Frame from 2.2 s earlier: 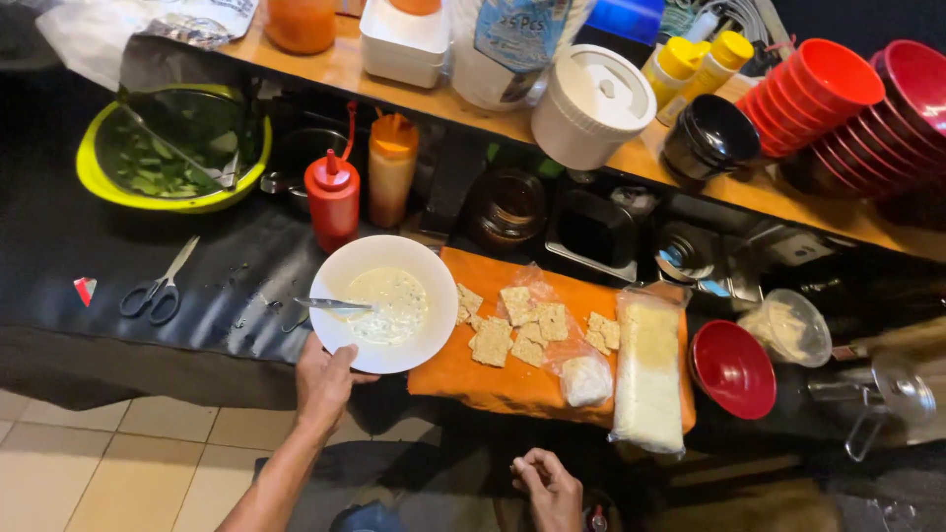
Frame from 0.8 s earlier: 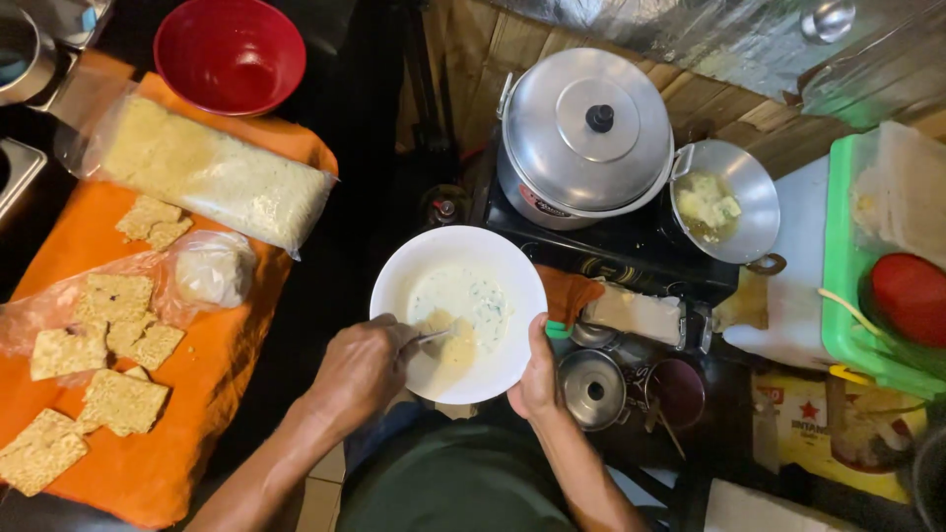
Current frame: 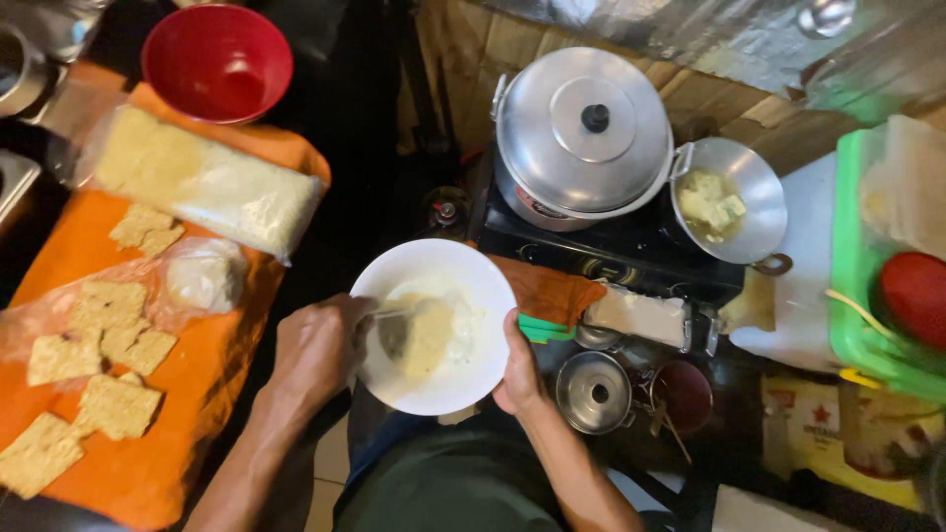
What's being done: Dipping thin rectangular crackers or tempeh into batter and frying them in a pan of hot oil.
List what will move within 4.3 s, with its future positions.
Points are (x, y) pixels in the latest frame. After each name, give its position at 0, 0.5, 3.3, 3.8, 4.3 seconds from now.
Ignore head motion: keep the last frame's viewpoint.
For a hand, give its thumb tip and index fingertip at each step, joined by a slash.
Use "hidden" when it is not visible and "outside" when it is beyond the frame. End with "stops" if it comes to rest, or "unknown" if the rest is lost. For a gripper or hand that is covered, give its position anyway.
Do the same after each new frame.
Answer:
white bowl of batter: (433, 327) (469, 333) hidden hidden hidden
metal spoon: (390, 313) (418, 312) hidden hidden hidden
left hand: (368, 331)/(375, 318) (396, 336)/(407, 323) outside unknown
right hand: (513, 309)/(471, 298) (554, 333)/(507, 313) unknown

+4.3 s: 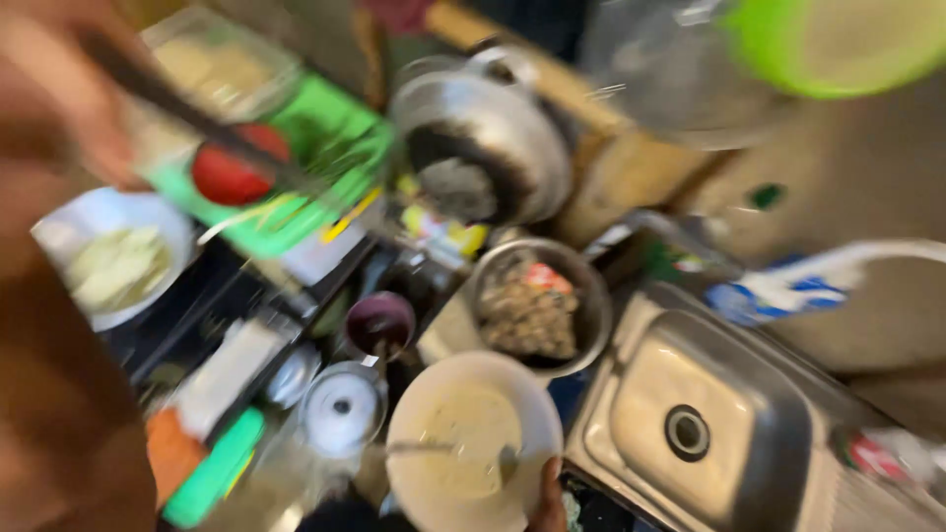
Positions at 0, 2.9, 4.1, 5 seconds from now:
metal tongs: (244, 148) (143, 272) (159, 279) (199, 236)
left hand: (187, 164)/(201, 178) (143, 300)/(142, 303) (152, 307)/(150, 318) (188, 263)/(190, 271)

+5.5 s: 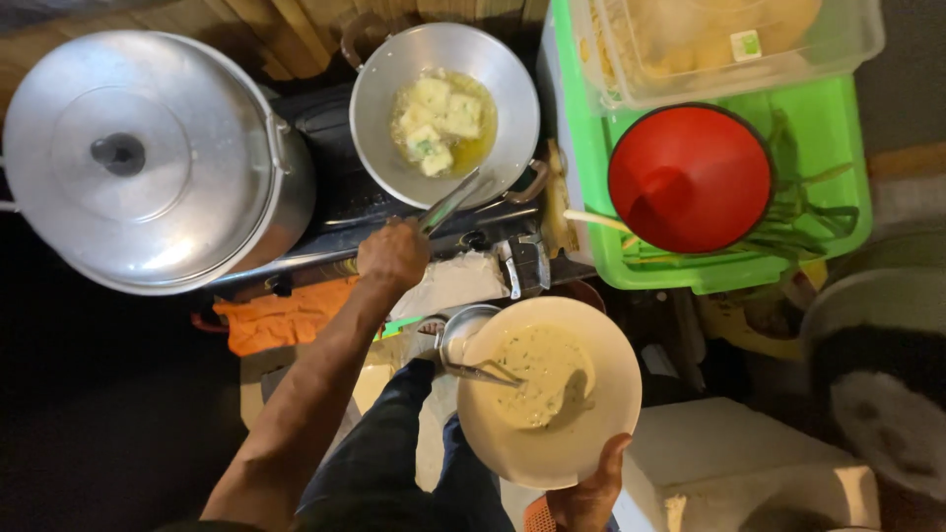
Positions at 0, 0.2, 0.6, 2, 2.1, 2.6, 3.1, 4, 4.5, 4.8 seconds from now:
metal tongs: (449, 202) (415, 200) (425, 190) (380, 165) (385, 156) (417, 186) (395, 160) (444, 170) (424, 159) (460, 174)
battered tempeh piece: (430, 98) (430, 98) (430, 98) (430, 111) (438, 110) (450, 108) stops
battered tempeh piece: (429, 151) (434, 157) (470, 151) (474, 133) (474, 133) (474, 133) (474, 133) (474, 133) (470, 141) (470, 141)
left hand: (417, 237)/(412, 234) (396, 229)/(390, 229) (393, 228)/(382, 228) (363, 200)/(355, 188) (363, 202)/(353, 191) (390, 213)/(380, 230) (360, 206)/(354, 204) (434, 191)/(427, 207) (406, 195)/(394, 213) (429, 211)/(425, 227)

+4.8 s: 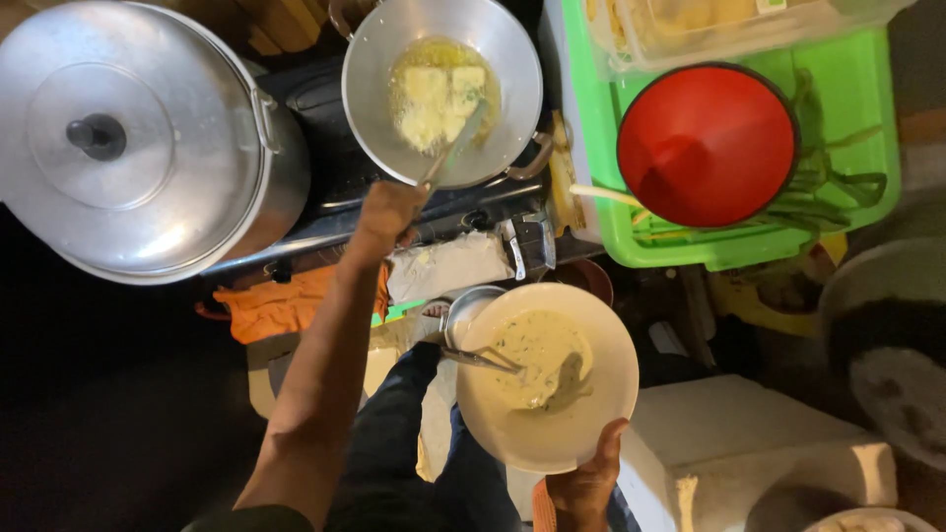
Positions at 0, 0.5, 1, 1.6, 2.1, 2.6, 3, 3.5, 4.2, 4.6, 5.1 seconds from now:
metal tongs: (451, 151) (439, 164) (464, 146) (451, 171) (439, 151) (444, 158) (417, 137) (425, 111) (439, 150) (415, 131) (451, 107)
battered tempeh piece: (467, 81) (471, 85) (475, 68) (463, 83) (485, 67) (485, 67) (468, 86) (470, 100) (474, 123) stops
battered tempeh piece: (458, 115) (446, 107) (446, 107) (446, 118) (464, 99) (464, 99) (464, 99) (464, 99) (464, 99) (470, 98) hidden
left hand: (420, 192)/(418, 209) (410, 206)/(410, 229) (457, 176)/(466, 198) (439, 211)/(443, 223) (432, 184)/(435, 204) (437, 192)/(439, 207) (395, 185)/(390, 182) (388, 160)/(381, 146) (410, 182)/(395, 175) (386, 163)/(375, 166) (416, 146)/(403, 147)

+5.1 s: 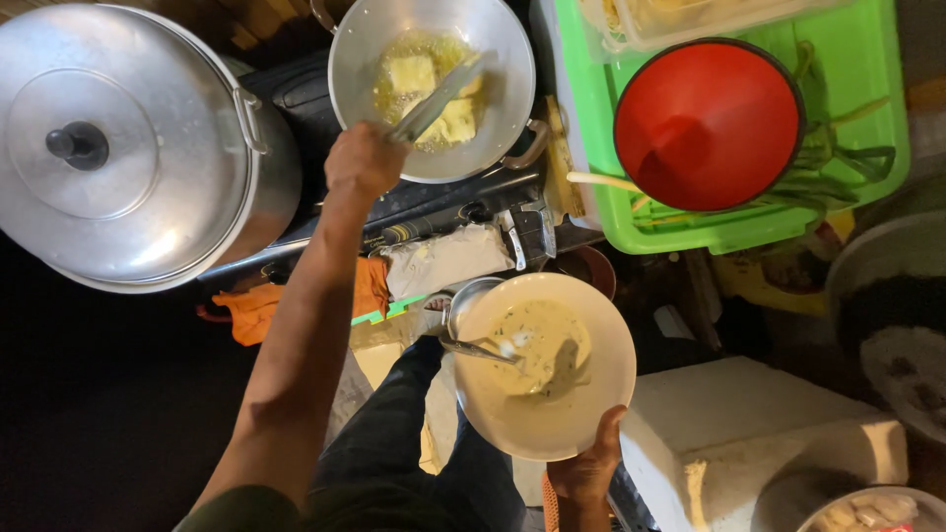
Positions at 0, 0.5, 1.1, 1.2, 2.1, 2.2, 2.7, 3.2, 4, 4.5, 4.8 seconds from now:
metal spoon: (477, 350) (480, 350) (476, 352) (474, 353) (471, 353) (470, 360) (470, 355) (472, 358) (466, 359) (474, 360) (465, 365)
metal tongs: (436, 100) (432, 92) (413, 167) (425, 162) (390, 103) (374, 119) (417, 156) (425, 94) (380, 158) (376, 197) (376, 200)
battered tempeh piece: (457, 120) (457, 120) (463, 121) (468, 116) (448, 93) stops
battered tempeh piece: (397, 120) (397, 120) (397, 120) (397, 120) (397, 120) (397, 120) (421, 125) (405, 130) (389, 135) stops
battered tempeh piece: hidden hidden (426, 54) (426, 54) (426, 54) (418, 59) (446, 64) hidden hidden hidden hidden
left hand: (402, 143)/(389, 143) (404, 138)/(397, 132) (383, 209)/(365, 201) (398, 205)/(376, 199) (369, 155)/(363, 147) (349, 164)/(341, 155) (395, 203)/(377, 198) (394, 143)/(388, 137) (364, 221)/(341, 203) (363, 247)/(334, 220) (366, 258)/(337, 227)

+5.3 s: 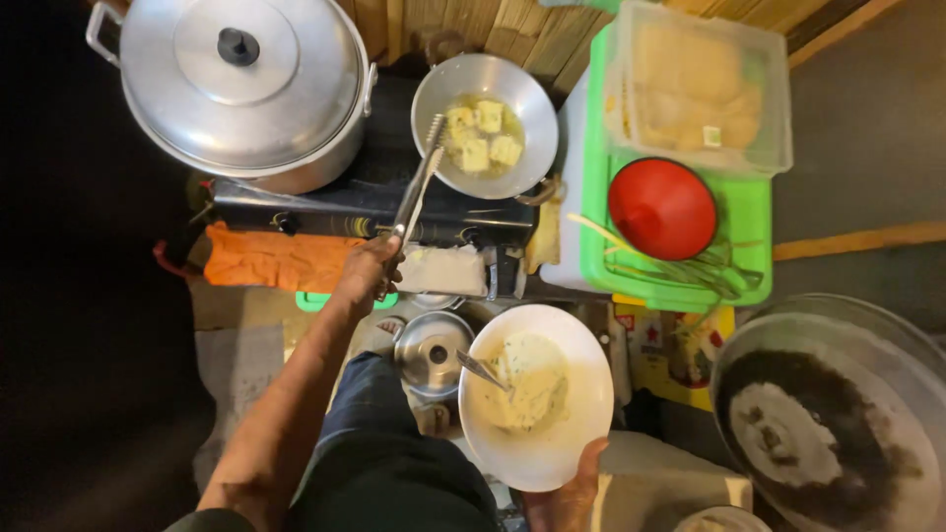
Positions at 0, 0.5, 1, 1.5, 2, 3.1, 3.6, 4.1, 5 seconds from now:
white bowl of batter: (535, 398) (564, 403) (573, 397) (579, 393) (577, 384) (577, 388) (575, 381) (573, 383) (580, 393)
metal spoon: (483, 371) (524, 356) (539, 345) (548, 344) (543, 337) (544, 339) (540, 335) (539, 336) (547, 344)
metal tongs: (417, 188) (442, 187) (445, 183) (458, 167) (460, 150) (453, 173) (482, 129) (473, 174) (454, 157)
left hand: (396, 240)/(402, 257) (416, 232)/(422, 243) (420, 227)/(422, 229) (427, 201)/(419, 191) (433, 179)/(425, 170) (432, 189)/(424, 180) (458, 153)/(452, 144) (451, 202)/(441, 189) (424, 186)/(416, 173)
right hand: (614, 441)/(577, 400) (627, 462)/(593, 414) (634, 455)/(601, 411) (640, 446)/(613, 412) (637, 433)/(610, 398) (640, 437)/(604, 399) (637, 430)/(602, 390) (635, 429)/(600, 389) (644, 446)/(615, 402)

